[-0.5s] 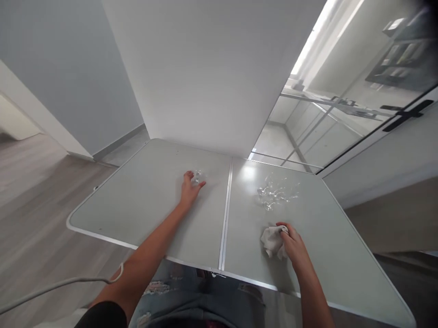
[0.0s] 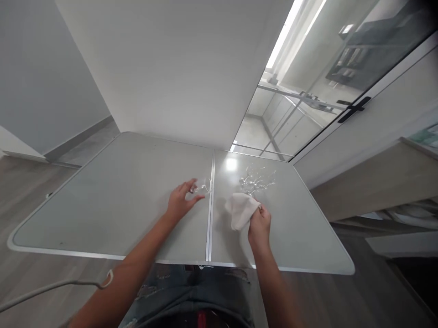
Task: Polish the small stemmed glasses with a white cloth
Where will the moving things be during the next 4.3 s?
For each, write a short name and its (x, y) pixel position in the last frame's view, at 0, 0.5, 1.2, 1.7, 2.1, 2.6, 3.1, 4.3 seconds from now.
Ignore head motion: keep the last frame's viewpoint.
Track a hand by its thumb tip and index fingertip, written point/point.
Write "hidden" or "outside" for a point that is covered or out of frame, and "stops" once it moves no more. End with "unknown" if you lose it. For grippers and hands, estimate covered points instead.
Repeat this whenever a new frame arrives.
white cloth: (241, 210) (217, 198) (215, 211) (211, 223) (218, 211) (218, 210) (235, 194) (202, 200)
small clear stemmed glass: (199, 189) (204, 197) (206, 212) (207, 222) (211, 212) (207, 210) (210, 203) (201, 196)
left hand: (202, 193)/(196, 179) (207, 207)/(204, 192) (210, 221)/(212, 205) (207, 223)/(209, 224) (212, 219)/(214, 201) (212, 220)/(214, 202) (210, 206)/(214, 197) (203, 199)/(202, 206)
right hand: (251, 204)/(247, 199) (220, 203)/(220, 191) (224, 217)/(213, 197) (221, 227)/(207, 210) (226, 208)/(222, 192) (226, 213)/(222, 198) (246, 203)/(248, 196) (205, 202)/(202, 200)

